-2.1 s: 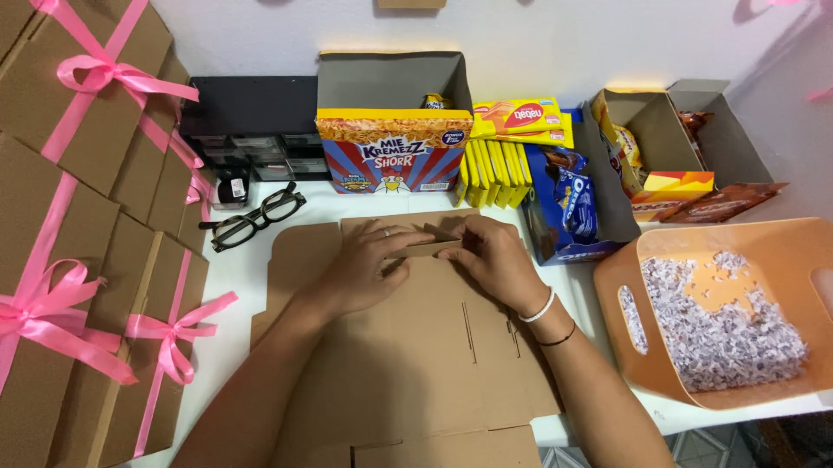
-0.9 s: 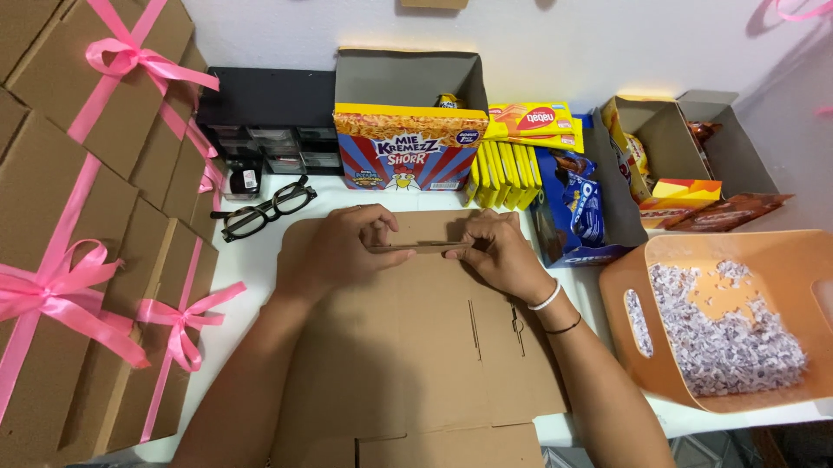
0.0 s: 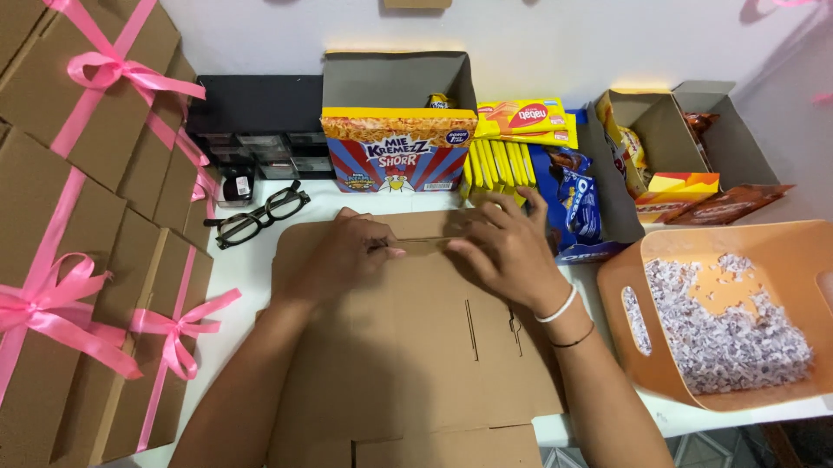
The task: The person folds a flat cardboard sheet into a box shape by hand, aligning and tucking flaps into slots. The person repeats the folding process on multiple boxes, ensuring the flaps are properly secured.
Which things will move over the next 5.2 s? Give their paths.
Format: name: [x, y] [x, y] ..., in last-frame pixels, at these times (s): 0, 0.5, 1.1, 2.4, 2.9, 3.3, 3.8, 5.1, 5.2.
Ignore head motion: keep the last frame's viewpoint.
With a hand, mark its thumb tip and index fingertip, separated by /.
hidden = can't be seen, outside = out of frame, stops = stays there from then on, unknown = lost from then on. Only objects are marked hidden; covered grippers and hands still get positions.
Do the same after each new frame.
left hand: [400, 249]/[394, 258] [402, 248]/[396, 257] [407, 239]/[401, 249] [399, 242]/[394, 250] [425, 273]/[398, 237] [377, 254]/[389, 232] [391, 252]/[392, 239] [399, 278]/[398, 254] [403, 281]/[398, 258]
right hand: [451, 242]/[463, 241] [447, 243]/[437, 244] [444, 254]/[436, 228] [462, 240]/[466, 219] [449, 241]/[454, 247] [445, 247]/[435, 210] [446, 247]/[431, 214] [446, 285]/[447, 246] [447, 286]/[447, 251]

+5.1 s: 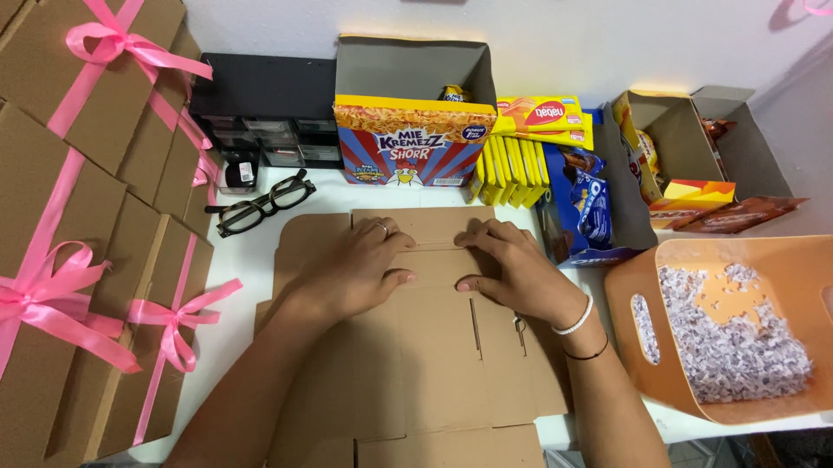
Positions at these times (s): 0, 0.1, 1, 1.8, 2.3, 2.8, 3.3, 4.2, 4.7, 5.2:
left hand: [407, 275]/[406, 250] [412, 278]/[407, 255] [417, 247]/[398, 268] [412, 244]/[394, 257] [399, 228]/[382, 247] [391, 219]/[396, 185] [380, 211]/[379, 166] [391, 250]/[382, 197] [400, 247]/[389, 206] [436, 223]/[422, 231]
right hand: [455, 285]/[457, 244] [456, 285]/[457, 249] [453, 250]/[471, 263] [426, 236]/[449, 258] [415, 242]/[439, 261] [402, 245]/[428, 264] [397, 245]/[411, 265] [455, 227]/[460, 225] [451, 255]/[447, 253] [460, 239]/[466, 250]

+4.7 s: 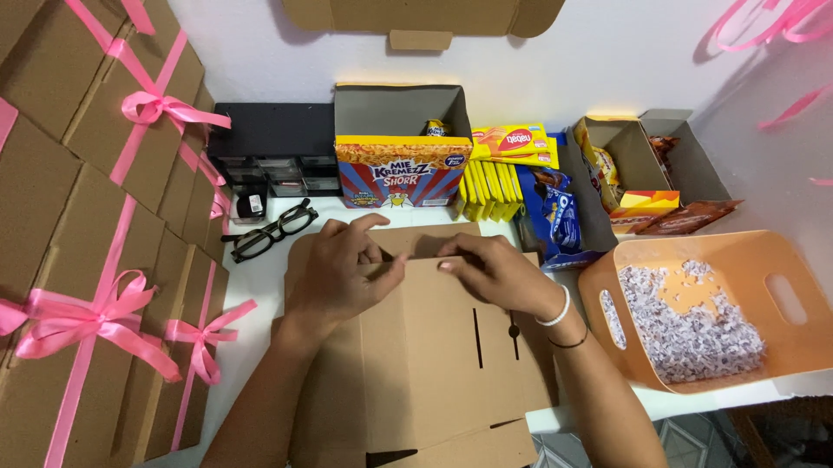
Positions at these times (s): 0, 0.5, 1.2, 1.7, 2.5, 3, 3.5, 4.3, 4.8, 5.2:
flat die-cut cardboard box sheet: [419, 346] [425, 340] [425, 339] [427, 339] [425, 333] [425, 335] [425, 330] [412, 333] stops
left hand: [399, 259]/[388, 226] [427, 237]/[416, 245] [426, 224]/[415, 258] [427, 227]/[416, 258] [420, 213]/[412, 236] [437, 215]/[424, 238] [437, 214]/[418, 238] [421, 229]/[395, 262] [352, 222]/[343, 221] [324, 270]/[289, 252]
right hand: [442, 263]/[439, 263] [448, 250]/[455, 260] [431, 216]/[452, 244] [427, 212]/[443, 232] [417, 213]/[429, 224] [432, 217]/[437, 225] [432, 213]/[435, 224] [426, 233]/[441, 250] [432, 245]/[449, 255] [439, 262]/[447, 258]

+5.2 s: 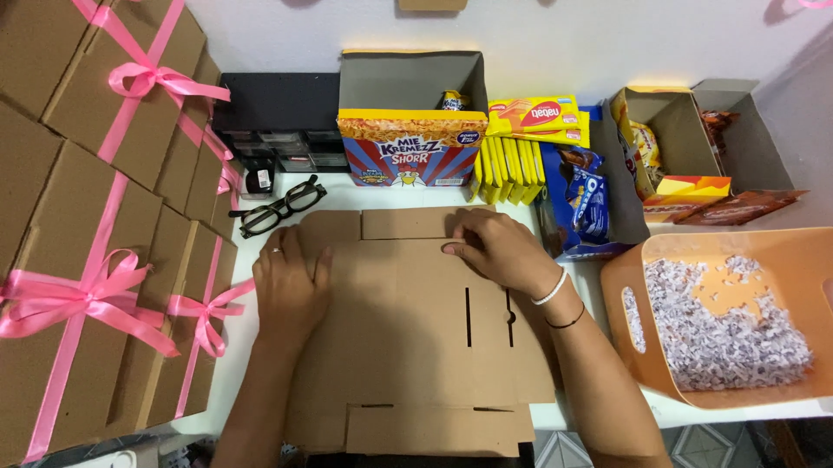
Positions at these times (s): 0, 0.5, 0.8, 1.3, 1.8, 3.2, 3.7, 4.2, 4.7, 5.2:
flat die-cut cardboard box sheet: [411, 320] [419, 330] [421, 337] [407, 383] [396, 335] [428, 336] [426, 331] stops
left hand: [329, 249]/[296, 230] [333, 252]/[294, 235] [338, 258]/[301, 238] [456, 300]/[465, 201] [436, 303]/[469, 270] [357, 282]/[321, 209] [374, 230]/[361, 197] [372, 229]/[369, 214] [379, 238]/[372, 238] [384, 252]/[373, 244]
right hand: [445, 247]/[455, 243] [492, 268]/[511, 255] [486, 273]/[479, 260] [499, 309]/[477, 296] [554, 319]/[560, 251] [525, 332]/[557, 276] [498, 249]/[509, 237] [485, 217]/[485, 200] [488, 238]/[486, 239] [469, 249]/[480, 249]

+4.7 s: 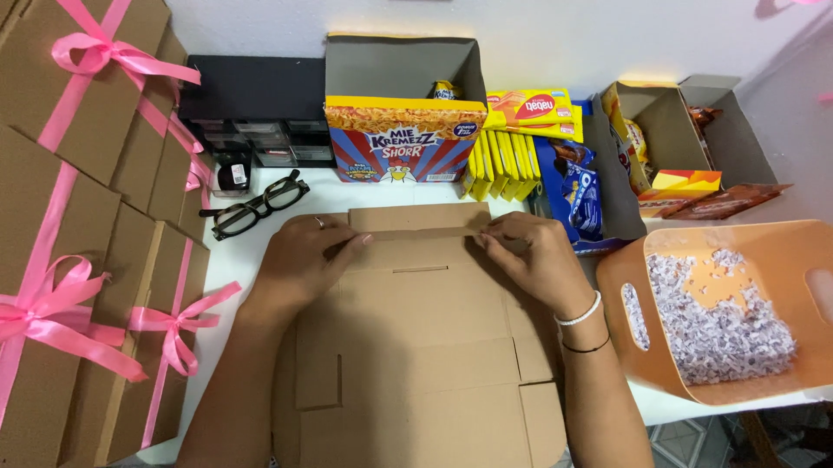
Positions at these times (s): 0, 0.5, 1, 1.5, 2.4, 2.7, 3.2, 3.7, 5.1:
left hand: [367, 238]/[358, 239] [371, 254]/[358, 245] [384, 251]/[371, 238] [386, 250]/[374, 258] [363, 232]/[358, 239] [361, 235]/[355, 234] [353, 224]/[349, 230] [351, 219]/[347, 227] [383, 237]/[376, 247]
right hand: [484, 237]/[481, 238] [464, 249]/[474, 249] [451, 244]/[454, 234] [457, 243]/[457, 247] [464, 222]/[465, 228] [481, 211]/[478, 225] [482, 209]/[483, 230] [482, 207]/[485, 231] [460, 226]/[471, 241]

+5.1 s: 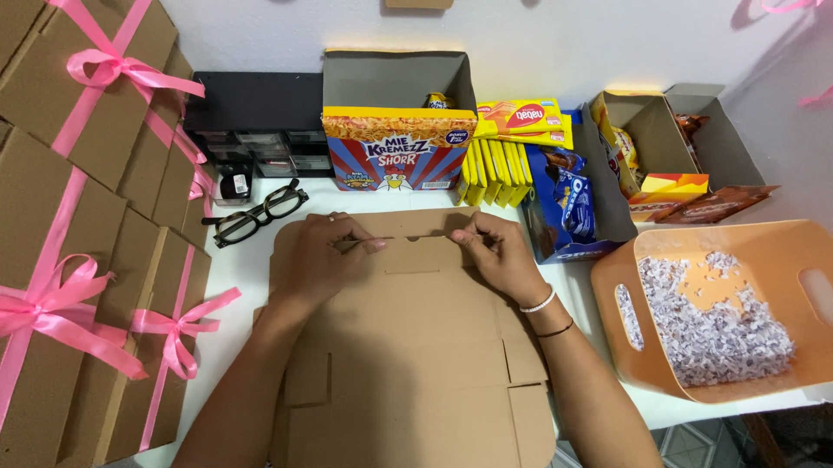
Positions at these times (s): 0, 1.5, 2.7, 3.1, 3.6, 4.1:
left hand: [378, 241]/[371, 251] [363, 253]/[366, 226] [361, 252]/[359, 242] [361, 252]/[361, 242] [354, 253]/[361, 246] [357, 266]/[364, 258]
right hand: [454, 231]/[465, 245] [448, 235]/[445, 215] [448, 259]/[452, 238] [437, 262]/[449, 241] [436, 266]/[449, 245] [452, 273]/[445, 245]

